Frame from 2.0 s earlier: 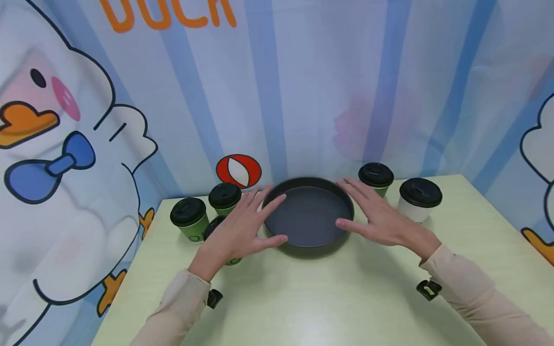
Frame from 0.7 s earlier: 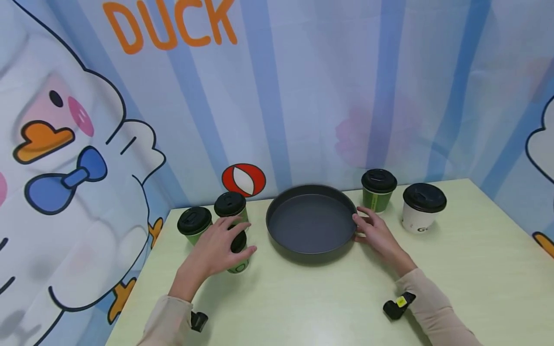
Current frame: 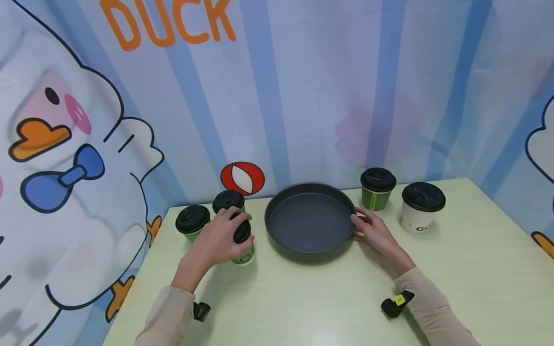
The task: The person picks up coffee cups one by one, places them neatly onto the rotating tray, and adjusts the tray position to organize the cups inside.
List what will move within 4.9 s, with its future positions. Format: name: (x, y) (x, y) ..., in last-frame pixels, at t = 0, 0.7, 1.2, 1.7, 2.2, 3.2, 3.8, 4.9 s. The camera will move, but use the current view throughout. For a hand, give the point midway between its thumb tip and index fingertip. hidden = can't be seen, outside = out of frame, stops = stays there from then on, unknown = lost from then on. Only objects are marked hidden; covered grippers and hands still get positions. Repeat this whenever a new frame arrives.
green coffee cup with black lid: (240, 241) (285, 221) (287, 220) (290, 223) (291, 225) (266, 209) stops
left hand: (254, 224) (294, 204) (297, 205) (300, 209) (303, 210) (266, 218) stops

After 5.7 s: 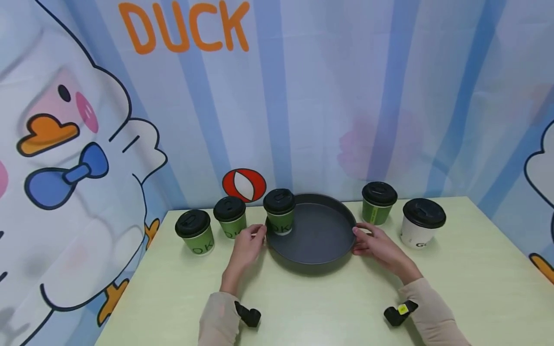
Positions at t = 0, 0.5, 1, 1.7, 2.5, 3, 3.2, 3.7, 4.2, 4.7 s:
green coffee cup with black lid: (231, 217) (232, 217) (234, 217) (241, 219) (288, 224) (298, 233) (296, 233) (294, 234) (295, 236) (285, 227)
left hand: (266, 221) (250, 199) (251, 203) (256, 203) (302, 209) (311, 221) (308, 223) (305, 225) (307, 222) (274, 204)

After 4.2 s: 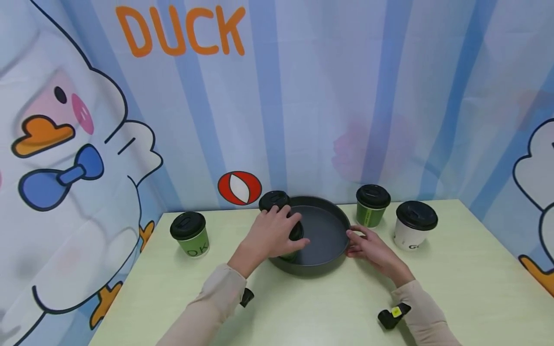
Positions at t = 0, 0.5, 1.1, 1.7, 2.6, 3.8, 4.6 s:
green coffee cup with black lid: (287, 236) (276, 210) stops
green coffee cup with black lid: (190, 234) (190, 234) (190, 234) (190, 234) (190, 234) (191, 234) (243, 225)
left hand: (301, 224) (269, 206) (262, 231) (264, 232) (264, 232) (201, 215) (247, 209)

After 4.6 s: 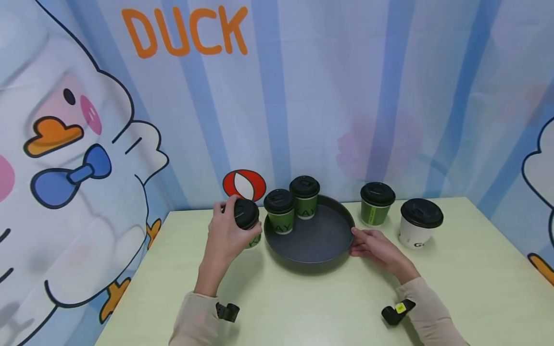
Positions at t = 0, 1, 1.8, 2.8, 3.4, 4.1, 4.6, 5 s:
green coffee cup with black lid: (247, 223) (288, 229) (288, 232) (280, 229) stops
left hand: (251, 207) (291, 213) (291, 217) (269, 229) stops
right hand: (343, 229) (343, 229) (344, 229) (343, 229) (343, 235) (388, 189) (401, 205) (398, 208)

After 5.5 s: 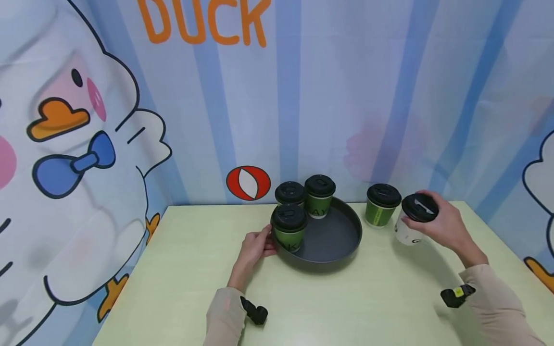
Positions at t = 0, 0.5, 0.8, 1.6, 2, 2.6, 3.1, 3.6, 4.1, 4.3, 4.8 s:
white coffee cup with black lid: (415, 218) (393, 205) (365, 212) (329, 237) stops
right hand: (399, 204) (377, 191) (352, 199) (312, 227) (310, 226) (358, 217) (348, 239) (351, 241) (367, 185) (364, 191) (371, 196)

